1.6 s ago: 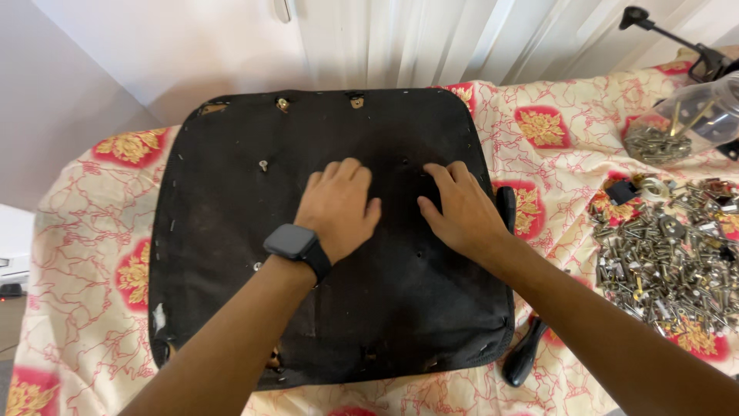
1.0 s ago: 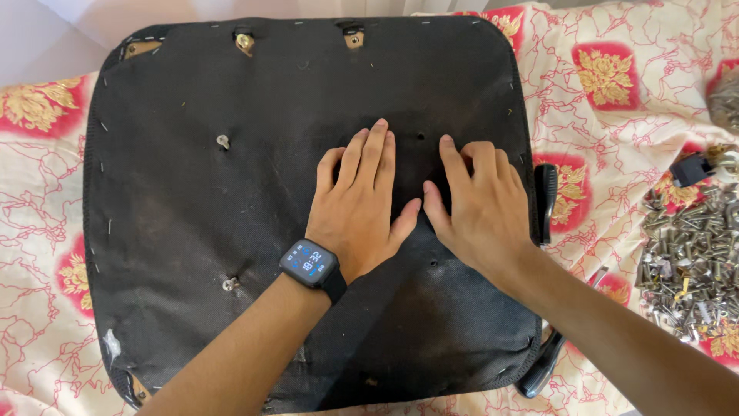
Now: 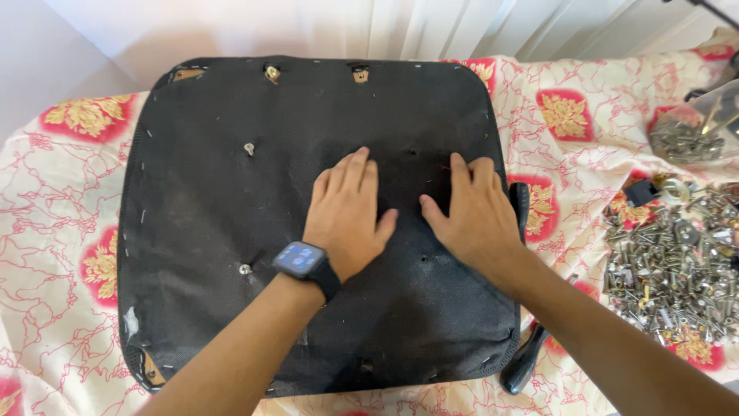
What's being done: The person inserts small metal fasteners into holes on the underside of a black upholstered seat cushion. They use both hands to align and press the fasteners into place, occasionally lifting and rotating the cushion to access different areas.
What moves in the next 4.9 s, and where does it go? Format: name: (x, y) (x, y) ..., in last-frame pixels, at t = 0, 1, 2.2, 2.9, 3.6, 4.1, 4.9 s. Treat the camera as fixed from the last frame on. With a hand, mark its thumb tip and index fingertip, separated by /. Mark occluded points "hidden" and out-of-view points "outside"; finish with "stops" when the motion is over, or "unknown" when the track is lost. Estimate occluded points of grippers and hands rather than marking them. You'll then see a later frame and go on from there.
black upholstered seat cushion: (319, 217) (332, 188) (268, 199) (276, 205) (284, 208) stops
left hand: (392, 210)/(370, 160) (171, 224)/(172, 233) (173, 53)/(171, 32) (195, 44)/(180, 6) (214, 59)/(195, 21) (231, 86)/(199, 50) (314, 179)/(304, 156)
right hand: (426, 201)/(458, 155) (462, 117)/(462, 125) (438, 298)/(428, 301) (461, 313)/(464, 327) (461, 311)/(452, 314) (456, 304)/(445, 306) (441, 283)/(451, 315)

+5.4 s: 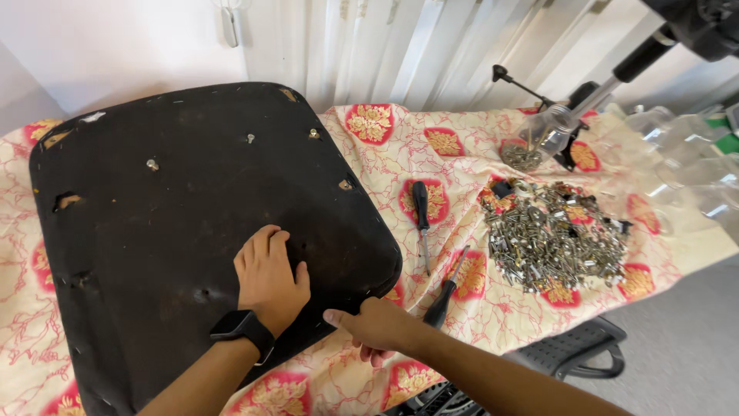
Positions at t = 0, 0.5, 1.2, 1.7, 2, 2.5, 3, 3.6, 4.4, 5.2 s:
black upholstered seat cushion: (208, 237) (200, 231) (220, 225) (214, 98) (232, 103) (224, 105) (218, 90) outside (153, 11) (159, 77)
left hand: (302, 266)/(287, 235) (180, 269)/(141, 260) (84, 282)/(69, 296) (4, 91)/outside (24, 59)/(5, 35) outside (130, 141)/(147, 120) outside outside outside
right hand: (328, 314)/(365, 348) (340, 239)/(362, 220) (349, 207)/(363, 212) (391, 167)/(372, 179) (388, 191)/(366, 194) (379, 190)/(354, 190) (353, 186)/(332, 179) (284, 199)/(239, 204) (228, 235)/(204, 255) (227, 249)/(195, 285)

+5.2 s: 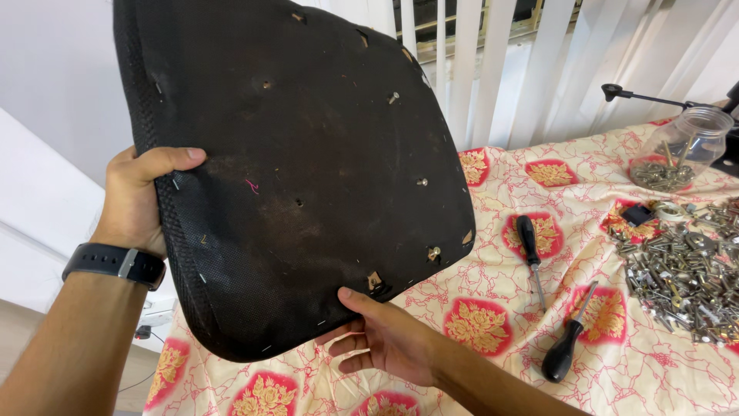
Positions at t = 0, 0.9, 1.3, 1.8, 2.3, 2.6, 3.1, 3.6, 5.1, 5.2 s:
black upholstered seat cushion: (300, 168) (319, 172) (320, 172) (320, 172) (320, 165) (320, 165) (320, 166) (321, 165) (327, 160) (326, 161)
thin metal pin: hidden (552, 272) (526, 270) (463, 244) (347, 196) (328, 205) (323, 201) (317, 206) (320, 202) (322, 202)
left hand: (191, 154)/(201, 140) (232, 160)/(232, 141) (229, 159)/(228, 143) (226, 154)/(225, 145) (225, 142)/(225, 126) (224, 146)/(221, 128) (221, 146)/(215, 132) (224, 148)/(217, 135) (234, 140)/(227, 125) (231, 140)/(226, 127)
right hand: (346, 288)/(325, 319) (552, 276)/(548, 268) (524, 280)/(528, 268) (535, 250)/(538, 249) (362, 199)/(359, 193) (333, 206)/(331, 199) (334, 198)/(332, 192) (322, 205)/(321, 199) (326, 199)/(322, 197) (329, 196)/(322, 193)

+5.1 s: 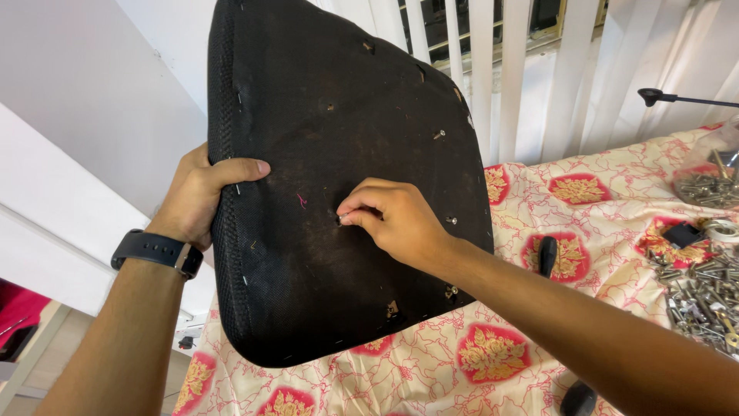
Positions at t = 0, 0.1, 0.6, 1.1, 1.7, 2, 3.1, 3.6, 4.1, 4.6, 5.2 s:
thin metal pin: (339, 220) (340, 220) (336, 225) (321, 230) (335, 226) (332, 227) (328, 223) (341, 220) (336, 224) stops
left hand: (260, 166)/(258, 152) (258, 166)/(257, 153) (253, 172)/(254, 160) (250, 175)/(250, 162) (247, 174)/(246, 166) (248, 176)/(248, 166) (247, 177)/(244, 168) (250, 176)/(250, 166) stops
right hand: (345, 217)/(342, 215) (347, 214)/(341, 211) (346, 235)/(344, 228) (335, 240)/(333, 235) (343, 233)/(341, 228) (340, 230)/(337, 225) (333, 226)/(327, 221) (350, 217)/(344, 216) (342, 224)/(336, 219) (346, 222)/(341, 218) (341, 232)/(339, 226)

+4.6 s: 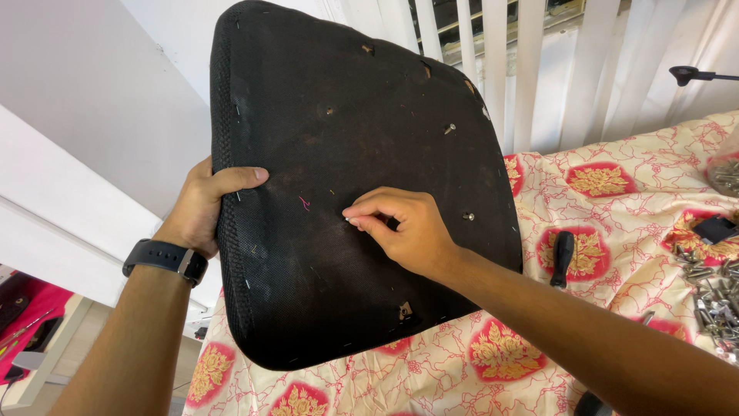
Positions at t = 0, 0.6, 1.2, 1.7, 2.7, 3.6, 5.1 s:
right hand: (354, 218)/(349, 214) (348, 228)/(346, 223) (339, 226)/(344, 223) (352, 225)/(356, 219) (347, 220)/(345, 218) (345, 232)/(341, 227) (361, 219)/(346, 225)

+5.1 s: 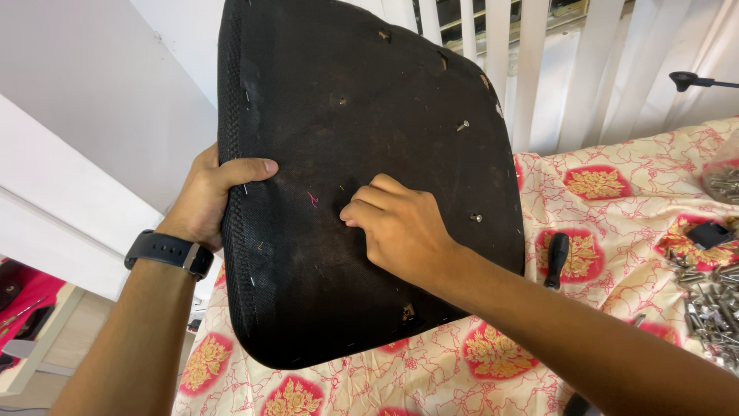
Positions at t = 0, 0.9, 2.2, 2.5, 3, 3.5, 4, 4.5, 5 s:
thin metal pin: hidden (353, 216) (359, 220) (357, 219) (357, 218) (358, 217) (358, 216) (352, 238) (352, 229)
right hand: (364, 217)/(349, 222) (357, 214)/(366, 224) (367, 224)/(365, 222) (362, 221)/(359, 219) (370, 225)/(347, 217) (353, 207)/(350, 212) (373, 215)/(372, 211) (359, 246)/(367, 243) (356, 233)/(361, 233)

